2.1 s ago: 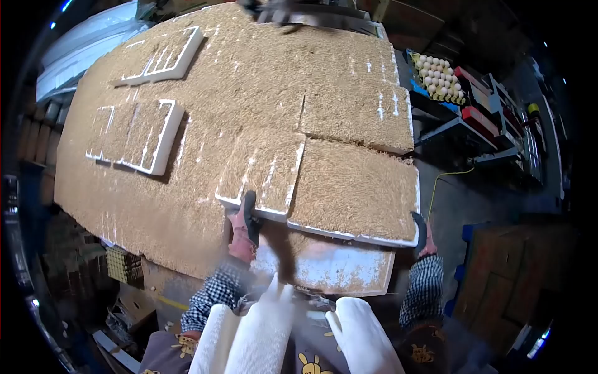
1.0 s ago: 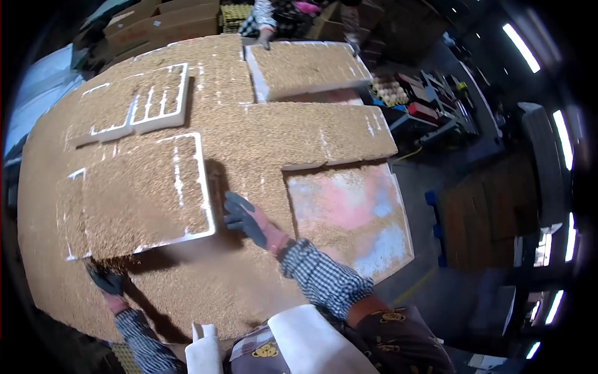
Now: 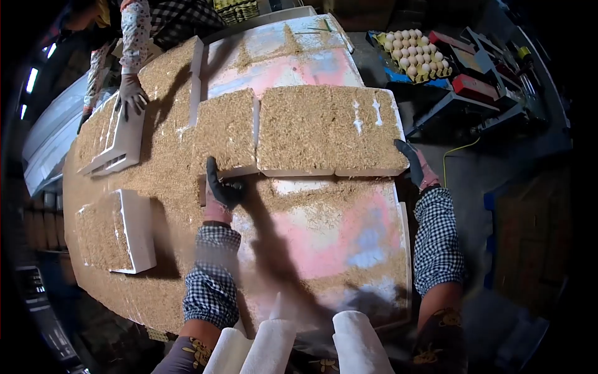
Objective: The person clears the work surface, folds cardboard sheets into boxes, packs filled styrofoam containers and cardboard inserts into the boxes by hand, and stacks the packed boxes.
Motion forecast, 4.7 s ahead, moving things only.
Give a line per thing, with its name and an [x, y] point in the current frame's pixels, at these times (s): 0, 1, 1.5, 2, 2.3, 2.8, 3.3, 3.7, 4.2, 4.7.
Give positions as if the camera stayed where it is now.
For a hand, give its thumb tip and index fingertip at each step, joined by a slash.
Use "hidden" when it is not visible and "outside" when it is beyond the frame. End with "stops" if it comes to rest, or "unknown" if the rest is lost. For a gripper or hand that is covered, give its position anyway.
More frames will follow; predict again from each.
small husk-filled foam tray: [227, 133] [133, 205] [241, 173] [172, 191] stops
large husk-filled foam tray: [332, 131] [291, 237] [393, 165] [453, 187] stops
husk-covered cardboard sheet: hidden hidden hidden hidden hidden hidden hidden [461, 262] [449, 252] [439, 247]
left hand: [209, 161]/[231, 163] [131, 321]/[127, 294] [220, 286]/[209, 279] [223, 282]/[212, 267] [453, 207]/[448, 194] [452, 200]/[452, 187] [445, 198]/[440, 189] [475, 222]/[480, 208] [480, 229]/[482, 220] [481, 229]/[483, 219]
right hand: [399, 146]/[393, 145] [417, 244]/[405, 230] [446, 193]/[433, 184] [478, 228]/[485, 230] [473, 178]/[480, 172] [464, 167]/[459, 155] [475, 229]/[477, 223] [443, 288]/[442, 287] [434, 265]/[430, 271] [426, 263]/[422, 265]

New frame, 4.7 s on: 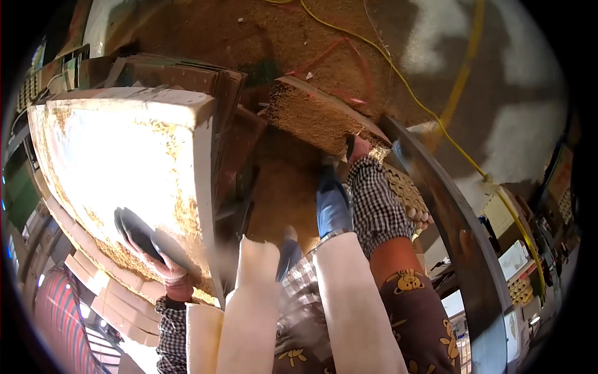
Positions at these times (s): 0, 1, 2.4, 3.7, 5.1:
husk-covered cardboard sheet: [322, 117] outside hidden hidden hidden
bundle of flat green-striped cartons: [210, 103] hidden [71, 222] [74, 208] [74, 208]
bundle of flat green-striped cartons: hidden hidden hidden [262, 146] outside
red and white plastic straps: hidden hidden [44, 191] [49, 169] [49, 169]
left hand: [151, 237]/[126, 213] [299, 353]/[292, 351] [99, 285]/[73, 266] [103, 289]/[84, 266] outside
right hand: [352, 135]/[352, 141] outside [202, 318]/[203, 302] [304, 135]/[296, 128] outside

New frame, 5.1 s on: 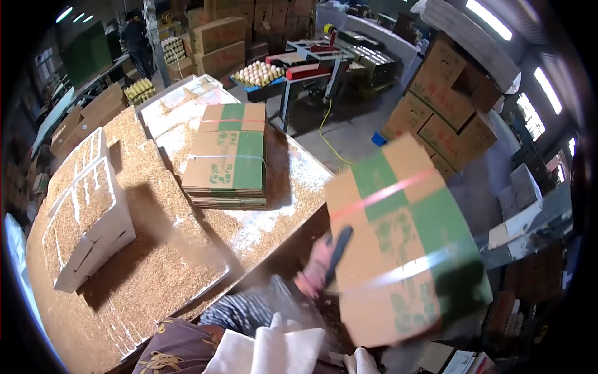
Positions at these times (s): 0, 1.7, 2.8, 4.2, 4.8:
bundle of flat green-striped cartons: [404, 238] [229, 130] [210, 136] [211, 144] [189, 97]
red and white plastic straps: [232, 121] hidden hidden hidden [238, 134]
left hand: [343, 236]/[343, 232] [236, 140]/[236, 125] [246, 124]/[241, 111] [180, 146]/[181, 150] [206, 163]/[186, 162]
right hand: [339, 296]/[342, 285] [329, 174]/[322, 181] [266, 186]/[261, 189] [270, 87]/[259, 90] [260, 117]/[258, 122]

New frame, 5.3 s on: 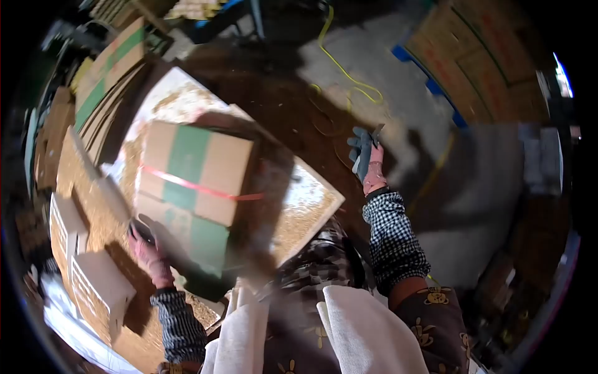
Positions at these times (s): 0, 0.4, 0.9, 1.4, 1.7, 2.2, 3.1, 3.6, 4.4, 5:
bundle of flat green-striped cartons: hidden [288, 176] [273, 180] [262, 197] [263, 192] [297, 172] [321, 193] outside [138, 370] [137, 354]
red and white plastic straps: [196, 185] hidden hidden hidden hidden hidden [150, 225] [150, 225] [150, 225] hidden
left hand: [152, 226]/[136, 216] [187, 178]/[169, 171] [183, 195]/[162, 192] unknown
right hand: [359, 133]/[352, 130] [335, 162]/[333, 161] [268, 180]/[267, 181] [256, 189]/[255, 193] [262, 189]/[259, 190] [306, 186]/[304, 185] [294, 153]/[292, 128] [237, 265]/[225, 252] [268, 281]/[269, 270] [225, 248]/[223, 257]

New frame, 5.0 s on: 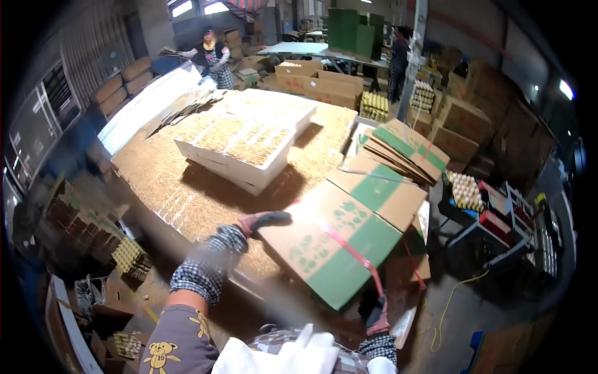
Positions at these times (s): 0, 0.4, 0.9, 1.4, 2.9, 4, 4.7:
bundle of flat green-striped cartons: [408, 257] [408, 257] [408, 257] [408, 257] [368, 254] [358, 266] [344, 284]
bundle of flat green-striped cartons: [344, 224] [361, 238] [245, 219] [122, 175] [158, 156] stops
red and white plastic straps: hidden hidden hidden hidden [409, 246] [398, 268] hidden
left hand: [278, 225]/[289, 217] [268, 241]/[286, 224] [163, 292]/[165, 265] [78, 211]/[85, 206] [321, 302]/[341, 289] [319, 251]/[319, 254] [343, 254]/[331, 232]
right hand: [383, 286]/[367, 287] [329, 246]/[317, 244] [250, 249]/[242, 253] [141, 157]/[142, 166] unknown

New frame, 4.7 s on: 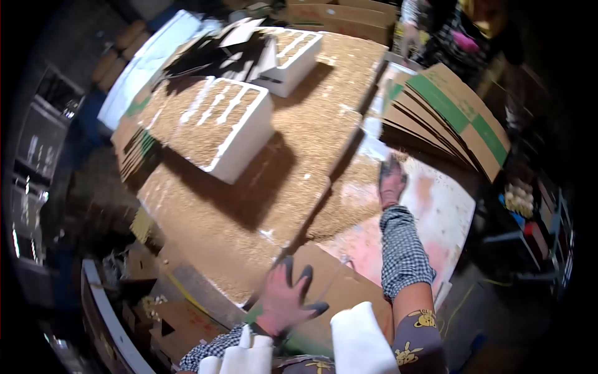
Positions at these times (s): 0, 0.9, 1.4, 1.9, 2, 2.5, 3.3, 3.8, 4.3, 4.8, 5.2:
large husk-filled foam tray: [220, 123] [220, 123] [220, 123] [220, 123] [220, 123] [220, 123] [220, 123] [212, 152] [356, 302] [366, 308] [366, 308]
green-striped cardboard box: hidden hidden [337, 335] outside outside outside [312, 324] [322, 314] outside [356, 304] [382, 293]
red and white plastic straps: hidden [362, 352] outside hidden hidden hidden hidden hidden hidden hidden hidden
left hand: [321, 303]/[310, 269] [332, 363]/[350, 352] [294, 324]/[293, 293] outside outside outside outside [167, 185]/[181, 175] [239, 331]/[241, 323] [247, 336]/[262, 329] [187, 65]/[186, 56]
right hand: [381, 166]/[391, 156] [395, 337]/[394, 326] outside outside outside [401, 348]/[442, 347] [371, 366]/[405, 349] [372, 361]/[396, 333] [377, 373]/[407, 348] [387, 342]/[422, 313] [393, 300]/[431, 277]

